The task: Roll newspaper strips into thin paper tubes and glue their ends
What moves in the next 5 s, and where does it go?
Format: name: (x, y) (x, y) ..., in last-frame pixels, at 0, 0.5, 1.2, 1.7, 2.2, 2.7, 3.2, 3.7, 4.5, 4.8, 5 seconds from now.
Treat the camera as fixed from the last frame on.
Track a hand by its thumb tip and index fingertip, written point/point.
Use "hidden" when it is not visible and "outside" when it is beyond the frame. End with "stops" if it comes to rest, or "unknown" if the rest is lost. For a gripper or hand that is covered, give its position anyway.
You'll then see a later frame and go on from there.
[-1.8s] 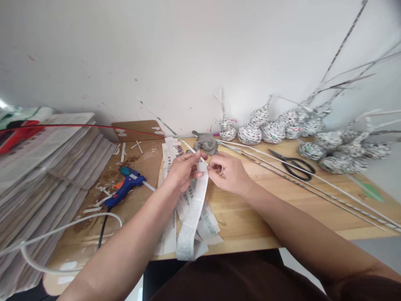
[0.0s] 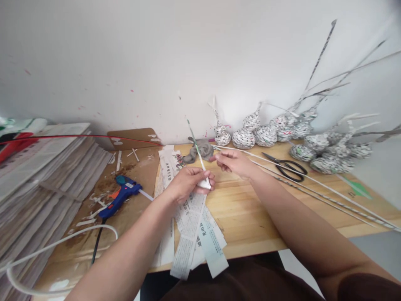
newspaper strip rolled into a thin tube: (202, 165) (218, 169) (219, 174) (219, 173) (218, 172) (219, 173) (222, 169) (221, 166) (222, 162) (222, 161) (224, 158)
left hand: (213, 172)/(214, 177) (226, 193)/(226, 202) (226, 193)/(225, 201) (225, 192)/(225, 199) (226, 192)/(224, 199) (228, 195)/(226, 201) stops
right hand: (214, 157)/(211, 163) (219, 155)/(211, 159) (219, 152)/(220, 158) (219, 153)/(216, 157) (220, 150)/(219, 156) (219, 152)/(216, 158) (222, 149)/(221, 155) stops

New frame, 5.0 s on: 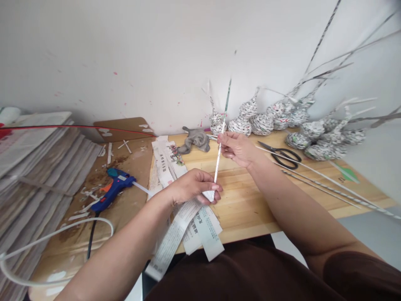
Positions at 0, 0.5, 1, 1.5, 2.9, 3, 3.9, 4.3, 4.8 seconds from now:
newspaper strip rolled into a thin tube: (220, 147) (217, 141) (214, 131) (212, 123) (216, 126) (216, 125) (214, 117) (212, 107) (220, 99)
crumpled grey cloth: (196, 140) (196, 140) (196, 140) (185, 138) (195, 150) stops
left hand: (223, 186)/(222, 192) (222, 185)/(221, 190) (218, 182)/(222, 187) (217, 181)/(220, 186) (221, 185)/(222, 189) (221, 186)/(222, 189) stops
right hand: (219, 136)/(218, 143) (218, 141)/(213, 145) (201, 139)/(201, 135) (187, 138)/(195, 143) (214, 142)/(210, 148) (213, 142)/(211, 148) (214, 144)/(214, 148) (213, 145)/(214, 151) (213, 146)/(218, 152)

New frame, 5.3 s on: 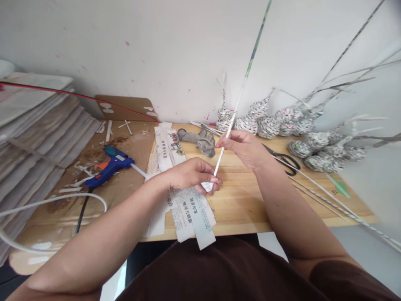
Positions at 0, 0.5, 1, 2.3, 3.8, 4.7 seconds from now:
newspaper strip rolled into a thin tube: (244, 84) (245, 82) (247, 80) (260, 78) (262, 149) (233, 202)
left hand: (221, 182)/(224, 185) (221, 182)/(224, 185) (220, 182)/(224, 185) (220, 182)/(222, 184) (183, 124)/(183, 126) (179, 125)/(182, 128)
right hand: (221, 141)/(218, 145) (224, 139)/(222, 141) (228, 137)/(222, 140) (232, 132)/(224, 138) (229, 136)/(229, 142) (222, 181)/(216, 187)

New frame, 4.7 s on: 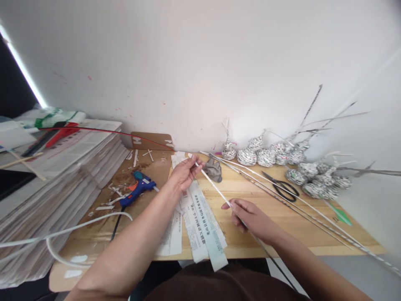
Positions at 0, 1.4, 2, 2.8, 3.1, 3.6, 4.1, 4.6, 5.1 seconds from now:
newspaper strip rolled into a thin tube: (241, 222) (230, 211) (239, 224) (237, 218) (232, 215) (228, 215) (224, 212) (226, 211) (228, 210)
left hand: (195, 156)/(198, 158) (194, 154)/(198, 159) (186, 150)/(190, 156) (187, 152)/(192, 156) (187, 151)/(192, 156) (191, 153)/(194, 158) stops
right hand: (231, 203)/(226, 209) (211, 187)/(211, 194) (225, 199)/(216, 211) (216, 193)/(214, 198) (213, 187)/(208, 198) (207, 185)/(204, 192) (206, 178)/(201, 188) (206, 177)/(203, 187) (203, 173)/(202, 183)

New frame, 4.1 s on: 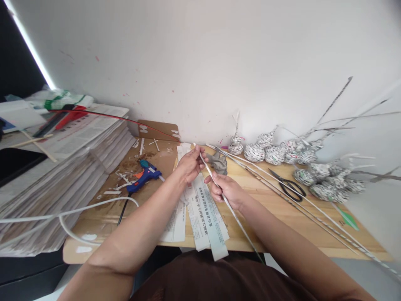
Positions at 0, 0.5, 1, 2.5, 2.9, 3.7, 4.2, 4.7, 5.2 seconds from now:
newspaper strip rolled into a thin tube: (229, 207) (231, 206) (233, 205) (229, 203) (228, 204) (237, 209) (238, 211) (237, 211) (233, 207)
left hand: (200, 145)/(204, 151) (199, 143)/(202, 151) (199, 143)/(203, 152) (201, 144)/(204, 152) (198, 143)/(202, 151) (188, 139)/(193, 146) (182, 140)/(188, 145) (184, 138)/(189, 146) (186, 139)/(191, 147)
right hand: (213, 172)/(207, 181) (213, 171)/(209, 181) (210, 166)/(208, 176) (210, 168)/(207, 179) (212, 171)/(208, 182) (240, 203)/(238, 220) (247, 215)/(242, 233) (245, 214)/(237, 225) (234, 199)/(226, 215)

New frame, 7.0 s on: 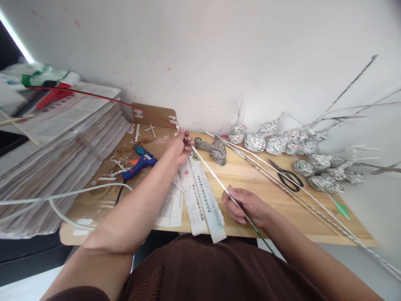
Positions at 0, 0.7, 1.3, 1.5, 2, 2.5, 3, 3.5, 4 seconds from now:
left hand: (183, 123)/(188, 134) (186, 123)/(190, 134) (188, 125)/(192, 136) (187, 126)/(191, 135) (191, 127)/(195, 136) (192, 128)/(196, 136) (195, 128)/(198, 137) stops
right hand: (228, 186)/(224, 202) (222, 184)/(222, 194) (219, 178)/(216, 190) (217, 173)/(217, 186) (213, 170)/(211, 182) (211, 163)/(209, 174) (208, 158)/(209, 169) (207, 155)/(208, 165) (206, 153)/(205, 164)

